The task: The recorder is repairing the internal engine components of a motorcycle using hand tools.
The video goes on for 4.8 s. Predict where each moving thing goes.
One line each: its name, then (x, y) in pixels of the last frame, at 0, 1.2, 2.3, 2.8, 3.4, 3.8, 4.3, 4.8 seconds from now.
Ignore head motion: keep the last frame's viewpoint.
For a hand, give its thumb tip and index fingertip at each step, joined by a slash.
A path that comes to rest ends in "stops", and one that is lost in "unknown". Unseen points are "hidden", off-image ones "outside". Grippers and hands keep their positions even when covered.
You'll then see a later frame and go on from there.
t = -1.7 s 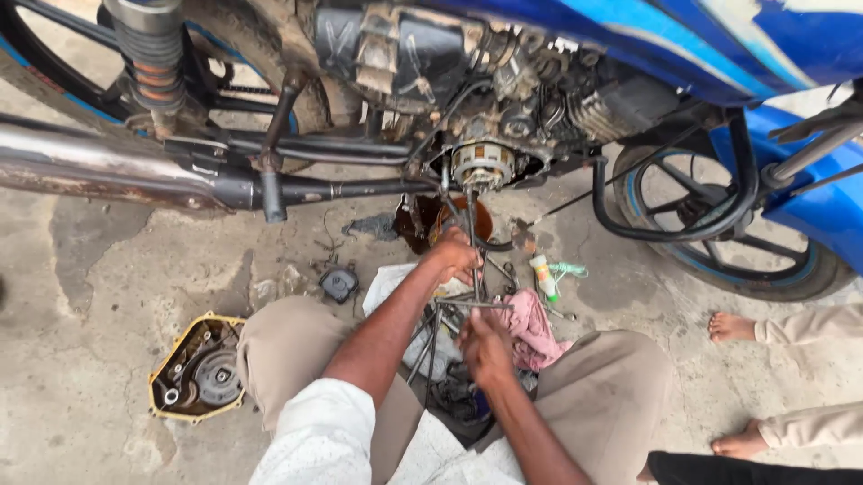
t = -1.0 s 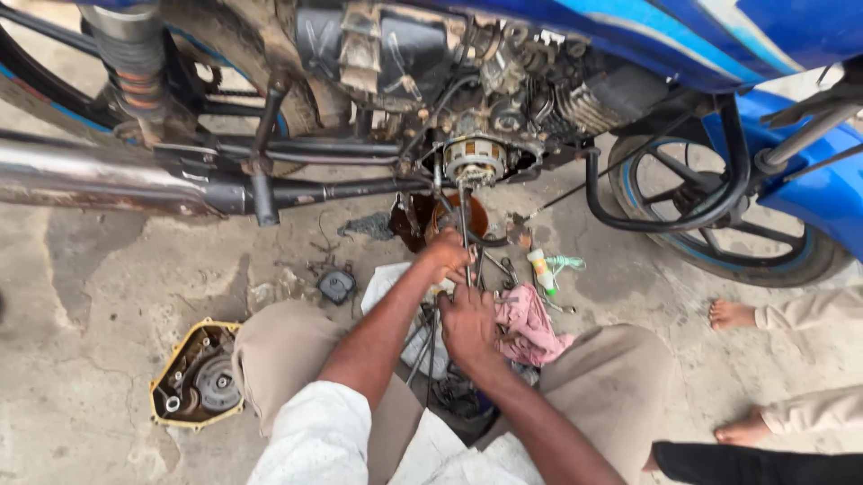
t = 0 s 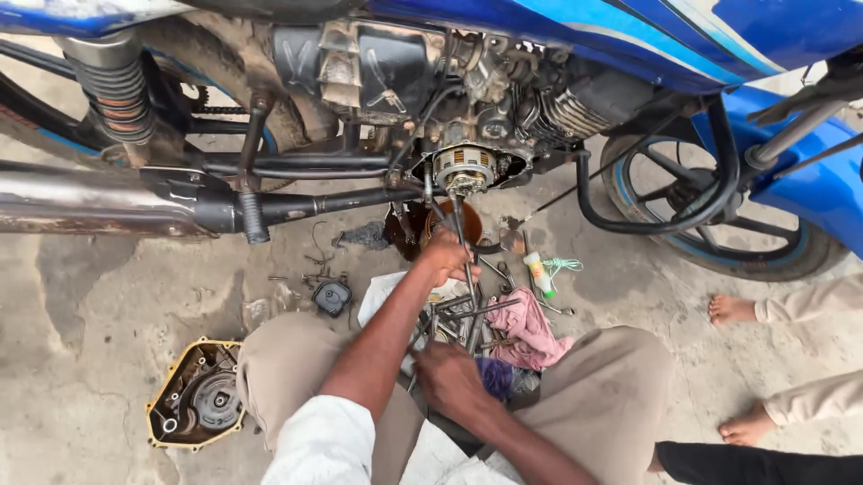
steel T-handle socket wrench: (465, 261) (477, 258) (483, 250) stops
left hand: (469, 253)/(463, 239) (483, 250)/(476, 251) (490, 251)/(480, 243) (493, 256)/(491, 258) stops
right hand: (425, 369)/(423, 359) (483, 290)/(481, 277) (490, 325)/(509, 308) (490, 308)/(498, 293) (485, 305)/(488, 285) (485, 310)/(488, 286) (474, 303)/(473, 286) (478, 317)/(475, 301)

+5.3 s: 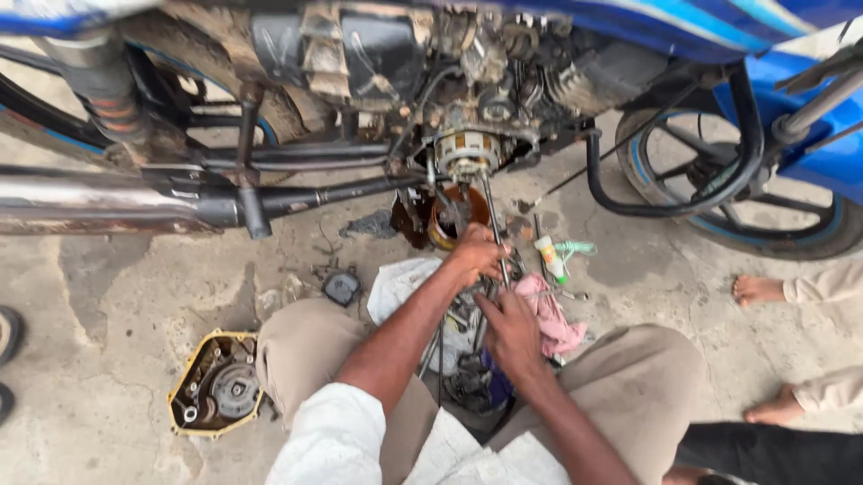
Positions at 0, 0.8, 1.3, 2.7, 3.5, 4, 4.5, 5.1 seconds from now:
steel T-handle socket wrench: (498, 242) (491, 241) (476, 241) (483, 236) (480, 239) (477, 242) (483, 235) (482, 233)
left hand: (508, 243)/(505, 245) (499, 239)/(499, 237) (482, 232)/(483, 239) (486, 230)/(488, 228) (488, 227)/(487, 226) (489, 232)/(484, 236) (494, 244)/(490, 247) (493, 239)/(490, 243)
right hand: (492, 312)/(488, 297) (487, 290)/(510, 267) (480, 275)/(475, 264) (480, 280)/(494, 257) (487, 267)/(475, 265) (494, 308)/(527, 289) (479, 293)/(494, 272) (482, 299)/(491, 291)

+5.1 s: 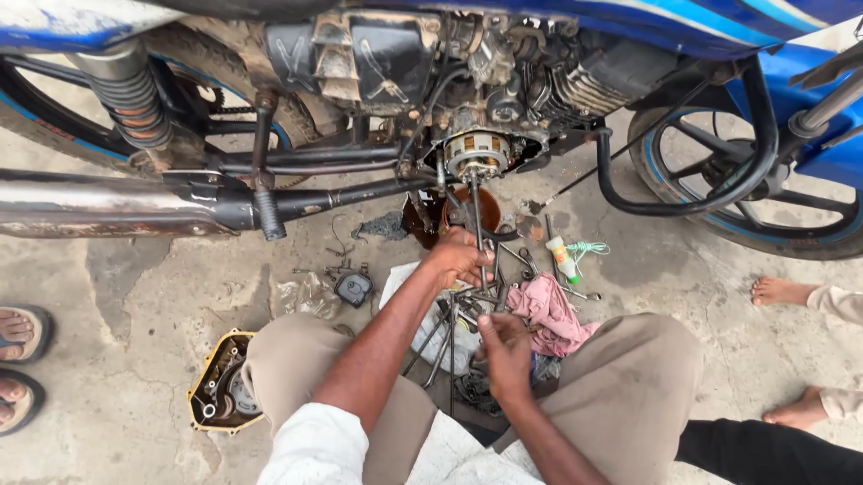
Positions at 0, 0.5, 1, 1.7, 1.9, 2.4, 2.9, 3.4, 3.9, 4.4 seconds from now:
right hand: (480, 316)/(489, 308) (487, 318)/(501, 305) (484, 320)/(495, 302) (486, 308)/(497, 294) (488, 310)/(500, 298) (503, 294)/(496, 307) (488, 310)/(504, 308) (486, 305)/(505, 292) (485, 310)/(498, 312) (491, 306)/(494, 312)

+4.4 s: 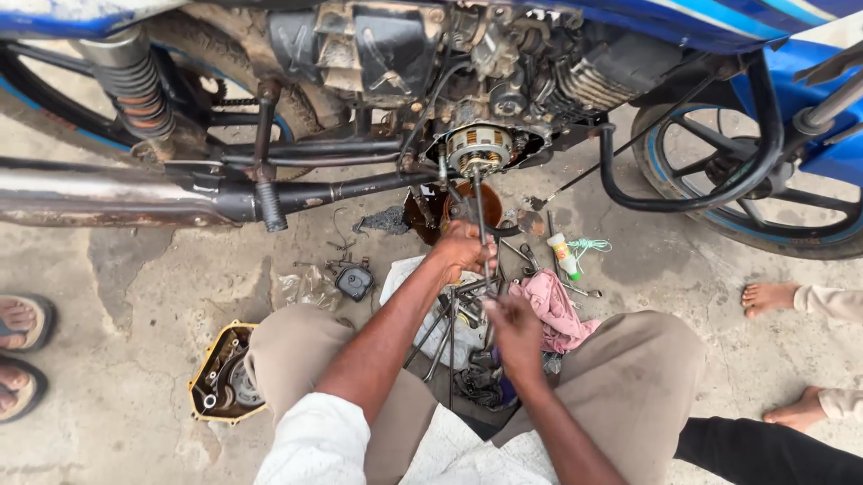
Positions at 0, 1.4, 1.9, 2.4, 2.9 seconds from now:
right hand: (492, 303)/(495, 308) (488, 299)/(483, 279) (486, 303)/(486, 293) (489, 306)/(492, 288) (479, 304)/(472, 288)

